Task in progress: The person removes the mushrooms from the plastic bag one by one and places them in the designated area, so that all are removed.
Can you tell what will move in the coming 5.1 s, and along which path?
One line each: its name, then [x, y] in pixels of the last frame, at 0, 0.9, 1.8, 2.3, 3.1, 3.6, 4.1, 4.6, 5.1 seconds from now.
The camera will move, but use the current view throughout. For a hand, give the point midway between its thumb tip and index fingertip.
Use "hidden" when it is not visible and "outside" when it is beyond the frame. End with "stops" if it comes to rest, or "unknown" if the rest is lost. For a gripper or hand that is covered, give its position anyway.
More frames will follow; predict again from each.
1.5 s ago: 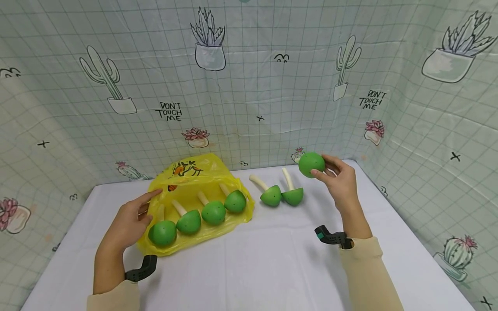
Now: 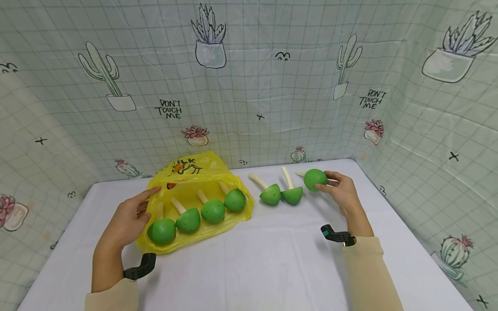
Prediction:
right hand: [320, 178] [319, 187] [319, 184] [321, 183] [327, 173] [307, 169] [292, 173] [278, 175] [264, 179]

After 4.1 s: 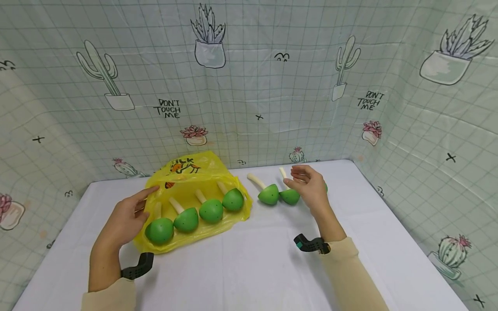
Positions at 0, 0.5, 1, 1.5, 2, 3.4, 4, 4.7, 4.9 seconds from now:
right hand: [290, 174] [276, 176] [263, 179] [239, 188] [224, 197] [215, 207] stops

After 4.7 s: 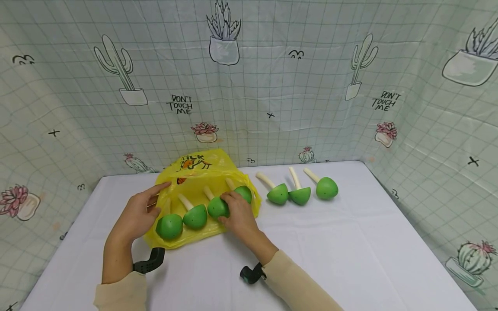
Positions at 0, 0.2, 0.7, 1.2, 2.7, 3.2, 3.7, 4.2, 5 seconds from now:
green toy mushroom with white stem: [218, 206] [217, 207] [217, 206] [218, 204] [228, 197] [239, 194] [255, 186] [284, 177] [313, 178]
right hand: [223, 207] [222, 207] [222, 206] [222, 203] [234, 194] [245, 192] [263, 185] [290, 176] [320, 177]

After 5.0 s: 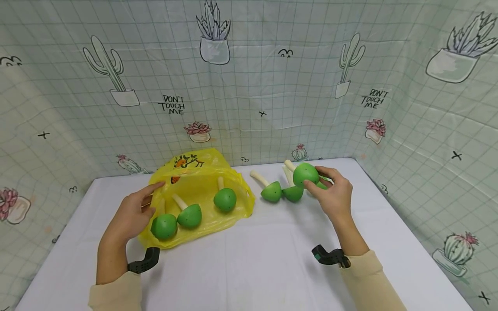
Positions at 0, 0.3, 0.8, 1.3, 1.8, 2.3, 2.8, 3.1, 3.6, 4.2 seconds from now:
green toy mushroom with white stem: [304, 175] [312, 180] [314, 185] [313, 189] [312, 194] [311, 197] stops
right hand: [311, 174] [318, 178] [321, 183] [320, 186] [319, 191] [318, 195] [317, 197] [317, 197] [317, 191] [300, 185]

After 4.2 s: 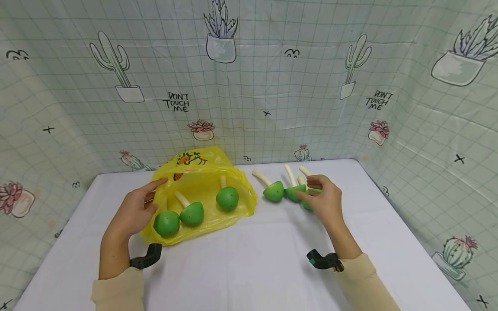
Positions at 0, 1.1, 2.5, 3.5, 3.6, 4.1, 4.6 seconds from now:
right hand: [303, 185] [248, 188] [206, 203] [198, 207] stops

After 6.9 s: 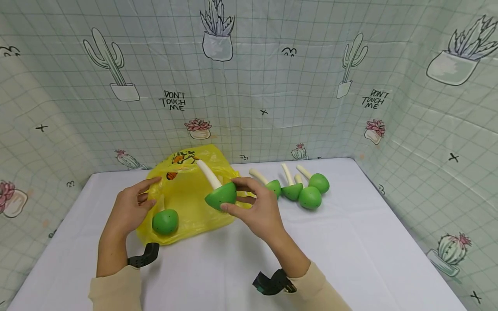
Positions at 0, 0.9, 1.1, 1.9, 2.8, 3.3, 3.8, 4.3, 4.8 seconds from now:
green toy mushroom with white stem: [220, 194] [255, 188] [258, 189] [263, 200] [263, 206] stops
right hand: [230, 192] [261, 186] [265, 188] [270, 197] [269, 202] [269, 204] [272, 203] stops

